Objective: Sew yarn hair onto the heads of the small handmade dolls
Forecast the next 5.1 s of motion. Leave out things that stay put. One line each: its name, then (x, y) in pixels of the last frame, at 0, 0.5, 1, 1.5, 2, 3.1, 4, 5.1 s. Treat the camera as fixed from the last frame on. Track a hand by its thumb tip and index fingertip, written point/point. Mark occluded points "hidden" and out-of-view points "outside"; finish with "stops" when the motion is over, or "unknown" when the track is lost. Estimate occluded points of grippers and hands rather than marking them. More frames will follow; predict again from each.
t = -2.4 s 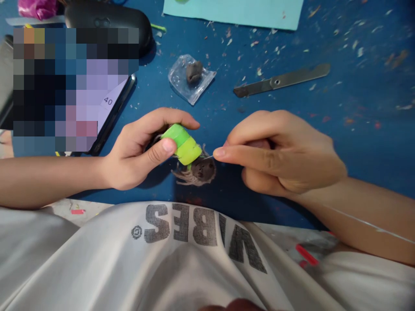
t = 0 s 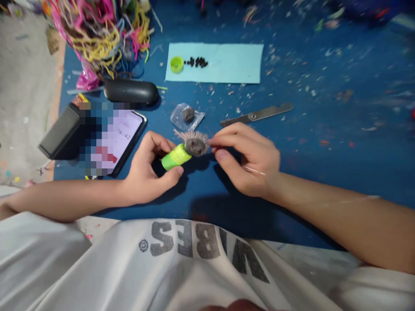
small green doll with grey head and yarn hair: (182, 154) (180, 154) (192, 153) (192, 155) (187, 151) (185, 145) (187, 154) (190, 155)
long thin silver wire: (259, 173) (264, 171) (288, 158) (267, 151) (282, 107) (303, 169) (277, 180) (275, 186)
left hand: (186, 169)/(167, 153) (181, 159)/(170, 146) (194, 168)/(181, 134) (199, 170)/(185, 158) (192, 167)/(188, 150) (199, 158)/(181, 146) (199, 170)/(181, 158) (202, 172)/(184, 161)
right hand: (217, 151)/(202, 150) (200, 146)/(195, 141) (220, 131)/(210, 133) (214, 140)/(208, 127) (220, 140)/(207, 130) (229, 178)/(202, 161) (243, 177)/(206, 173) (236, 176)/(206, 171)

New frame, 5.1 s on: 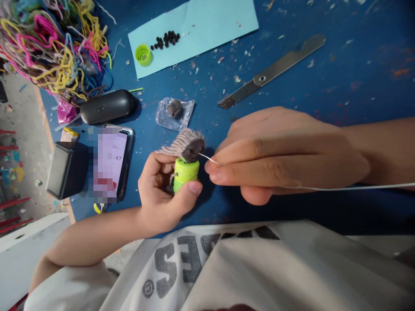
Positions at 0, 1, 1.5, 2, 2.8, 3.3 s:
long thin silver wire: (321, 189) (325, 201) (323, 194) (324, 196) (320, 198) (317, 197)
left hand: (207, 185)/(182, 173) (215, 197)/(188, 174) (212, 191)/(185, 172) (218, 206)/(182, 170) (224, 211)/(186, 174) (229, 212)/(182, 174)
right hand: (249, 194)/(214, 174) (255, 201)/(219, 195) (218, 250)/(197, 208) (221, 232)/(196, 196) (231, 231)/(209, 198) (248, 195)/(218, 186)

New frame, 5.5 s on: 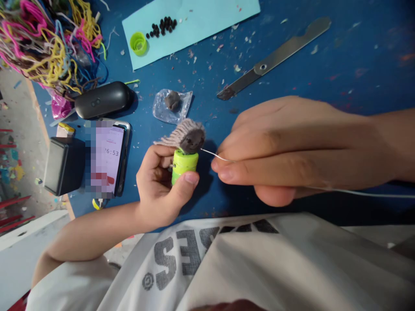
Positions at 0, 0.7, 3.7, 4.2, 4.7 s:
long thin silver wire: hidden (320, 182) hidden (343, 172) hidden
left hand: (208, 182)/(185, 167) (205, 184)/(186, 165) (195, 168)/(180, 164) (199, 171)/(181, 165) (206, 176)/(178, 162)

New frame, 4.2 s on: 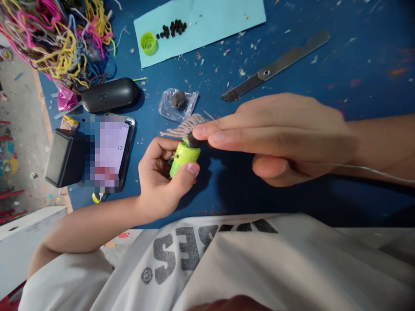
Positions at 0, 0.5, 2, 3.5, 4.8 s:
long thin silver wire: (340, 165) (361, 167) (318, 180) (301, 143) (412, 172)
left hand: (203, 167)/(184, 161) (211, 170)/(181, 158) (208, 165)/(184, 158) (204, 166)/(188, 151) (214, 167)/(186, 150)
right hand: (267, 178)/(199, 141) (253, 185)/(192, 149) (248, 188)/(189, 157) (234, 142)/(203, 127) (261, 200)/(218, 174)

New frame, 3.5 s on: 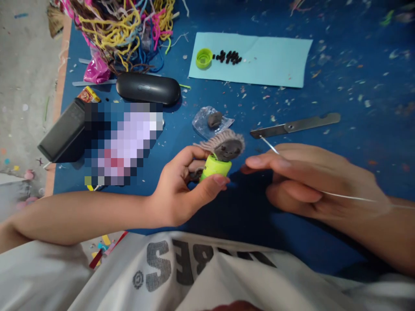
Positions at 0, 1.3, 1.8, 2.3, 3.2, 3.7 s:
long thin silver wire: (347, 198) outside (414, 240) (405, 236) outside outside
left hand: (235, 187)/(212, 165) (245, 190)/(215, 165) (248, 193)/(215, 170) (250, 198)/(214, 172) (245, 201)/(211, 172) (242, 197)/(209, 171)
right hand: (258, 172)/(270, 156) (288, 234)/(237, 197) unknown

